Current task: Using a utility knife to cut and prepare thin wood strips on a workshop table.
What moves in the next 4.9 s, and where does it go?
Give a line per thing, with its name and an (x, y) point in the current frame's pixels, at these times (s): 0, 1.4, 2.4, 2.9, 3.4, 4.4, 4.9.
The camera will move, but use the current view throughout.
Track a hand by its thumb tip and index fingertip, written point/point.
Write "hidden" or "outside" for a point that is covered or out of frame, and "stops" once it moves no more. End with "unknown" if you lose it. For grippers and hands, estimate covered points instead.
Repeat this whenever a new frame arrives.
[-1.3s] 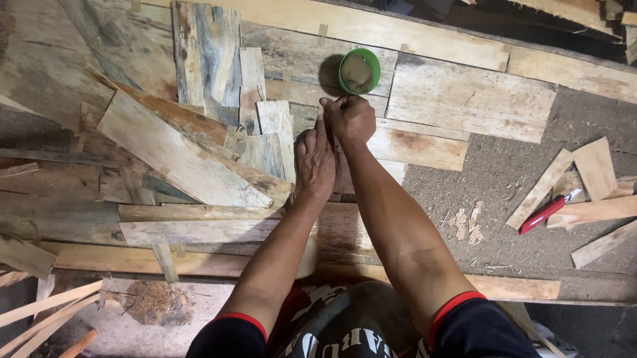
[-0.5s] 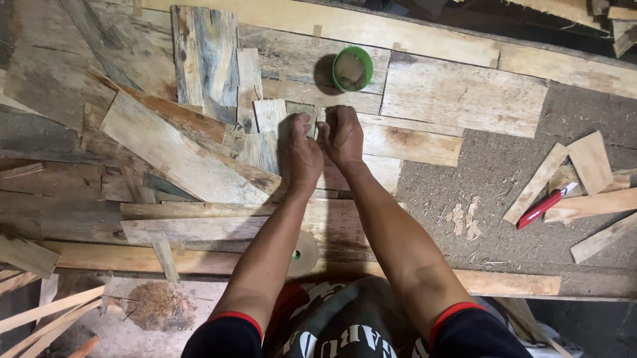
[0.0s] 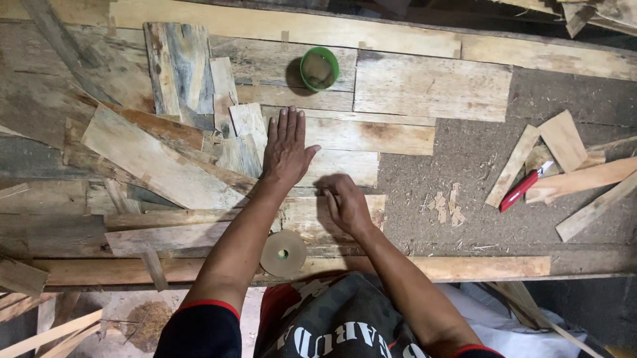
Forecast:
small brown tape piece: hidden (470, 210) (474, 207) (409, 203) (361, 149) (331, 87) (326, 75)
left hand: (319, 145)/(301, 110) (365, 233)/(351, 202) (371, 233)/(352, 203) (409, 208)/(406, 204) (361, 149)/(359, 150) (325, 84)/(329, 89) (329, 72)/(304, 76)
right hand: (327, 191)/(321, 181) (474, 220)/(475, 217) (475, 209)/(478, 210) (415, 207)/(414, 205) (370, 155)/(368, 157) (342, 87)/(341, 91) (336, 77)/(338, 85)

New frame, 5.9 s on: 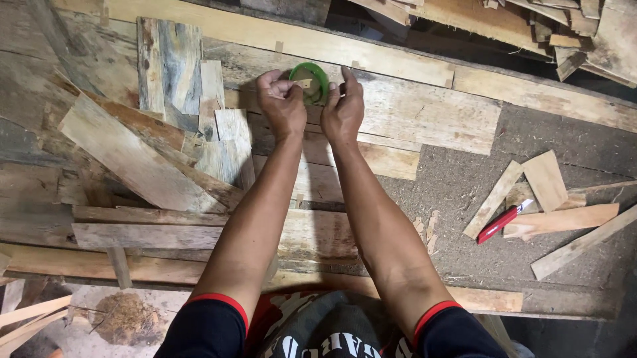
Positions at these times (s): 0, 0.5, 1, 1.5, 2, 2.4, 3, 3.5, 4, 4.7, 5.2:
small brown tape piece: (302, 84) (305, 85) (323, 138) (346, 154) (351, 126) stops
left hand: (298, 84)/(282, 72) (306, 83)/(291, 71) (313, 137)/(313, 132) (343, 161)/(341, 157) (361, 167)/(353, 153) (362, 172)/(352, 155) (365, 172)/(350, 142) (365, 173)/(348, 141) (364, 173)/(348, 141) (365, 179)/(349, 142) (362, 189)/(347, 149)
right hand: (334, 83)/(344, 67) (314, 77)/(323, 78) (331, 132)/(331, 127) (354, 147)/(352, 150) (353, 116)/(357, 123) (348, 122)/(351, 123) (348, 122)/(350, 121) (342, 123)/(356, 118) (341, 124)/(363, 113) (342, 125)/(364, 115) (344, 134)/(362, 108)

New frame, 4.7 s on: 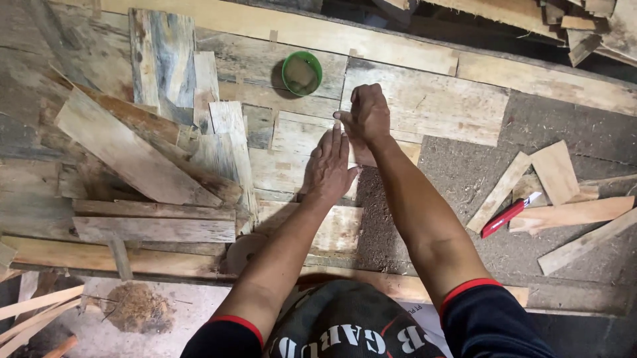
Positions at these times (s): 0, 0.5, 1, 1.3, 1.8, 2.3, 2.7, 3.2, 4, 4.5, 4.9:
small brown tape piece: (337, 120) (339, 118) (349, 105) stops
small brown tape piece: hidden hidden hidden hidden hidden (457, 233) (458, 232) (463, 232) (351, 199) (314, 139) (307, 90)
left hand: (358, 170)/(341, 132) (354, 180)/(339, 139) (337, 158)/(311, 121) (338, 160)/(312, 124) (341, 190)/(312, 158) (370, 242)/(357, 207) (371, 273)/(367, 237) (371, 269)/(365, 236) (345, 188)/(346, 189) (311, 127)/(309, 134) (303, 84)/(301, 93)
right hand: (334, 115)/(357, 104) (336, 123)/(354, 97) (359, 107)/(360, 97) (369, 112)/(366, 111) (392, 256)/(391, 252) (462, 247)/(464, 243) (457, 233)/(465, 225) (461, 229)/(465, 227) (361, 201)/(361, 196) (321, 140)/(320, 142) (317, 94)/(315, 96)

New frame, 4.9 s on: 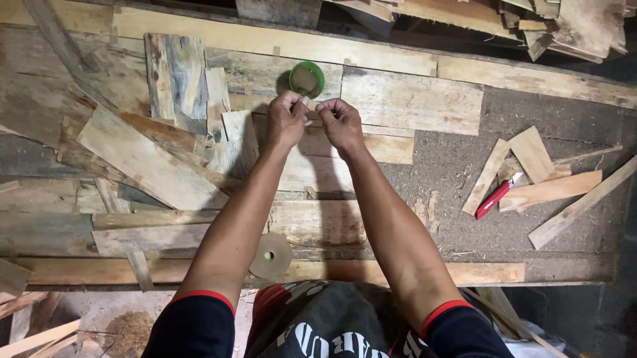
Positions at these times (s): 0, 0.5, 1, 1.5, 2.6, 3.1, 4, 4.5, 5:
small brown tape piece: (312, 104) (306, 80) (311, 86) (309, 87) (285, 110) (290, 163) (283, 155) stops
left hand: (307, 99)/(305, 108) (308, 78)/(292, 72) (307, 79)/(298, 74) (302, 84)/(281, 61) (280, 110)/(274, 107) (287, 168)/(285, 167) (309, 194)/(292, 176) (302, 193)/(289, 166) (315, 188)/(286, 166)
right hand: (320, 108)/(318, 110) (316, 84)/(316, 94) (319, 91)/(324, 98) (317, 90)/(320, 93) (321, 102)/(322, 105) (293, 162)/(294, 165) (288, 151)/(288, 152) (283, 151)/(286, 153) (281, 147)/(293, 148)

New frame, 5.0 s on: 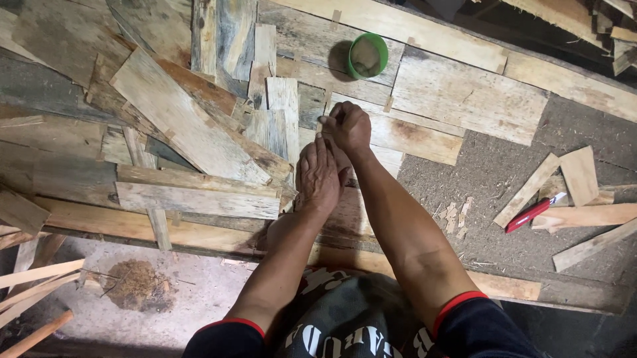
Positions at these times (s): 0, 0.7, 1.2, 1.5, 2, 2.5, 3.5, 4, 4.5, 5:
small brown tape piece: (320, 129) (317, 132) (320, 106) stops
small tan scrap: (353, 170) (353, 170) (353, 170) (353, 170) (359, 173) (397, 204) hidden hidden hidden hidden
left hand: (349, 168)/(323, 139) (321, 155)/(313, 136) (323, 157)/(315, 135) (345, 173)/(345, 165) (359, 168)/(357, 167) (394, 205)/(395, 202) (424, 233)/(425, 215) (372, 200)/(370, 173) (357, 205)/(347, 181) (319, 236)/(293, 206)
right hand: (320, 118)/(333, 122) (316, 131)/(329, 117) (362, 128)/(363, 121) (417, 198)/(413, 196) (424, 249)/(423, 244) (425, 241)/(424, 233) (469, 212)/(464, 204) (460, 221)/(458, 211) (415, 234)/(418, 221) (377, 237)/(397, 219)

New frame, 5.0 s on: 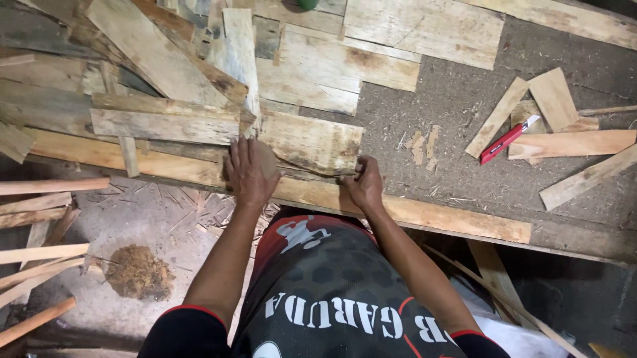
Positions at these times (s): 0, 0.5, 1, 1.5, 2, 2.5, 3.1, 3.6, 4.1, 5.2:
brown paper tape roll: (254, 161) (254, 161) (242, 154) (240, 157) (230, 157) (234, 145) outside (265, 31) (259, 41) (261, 32)
wide stained wood veneer piece: (311, 144) (332, 144) (330, 80) (204, 53) (127, 25) (120, 23) (120, 23) (120, 23) (120, 23) (180, 48)
left hand: (281, 175)/(251, 137) (276, 175)/(242, 135) (277, 151)/(263, 122) (220, 94)/(206, 82) (129, 66)/(115, 68) (171, 123)/(147, 109) (205, 154)/(176, 133) (193, 157)/(167, 141) (167, 102)/(170, 98) (220, 94)/(215, 93)
right hand: (341, 179)/(358, 160) (365, 179)/(370, 174) (352, 143)/(360, 142) (252, 113)/(258, 108) (225, 184)/(231, 130) (239, 176)/(239, 118) outside (256, 62)/(277, 6) (251, 46)/(260, 31) (247, 72)/(257, 60)

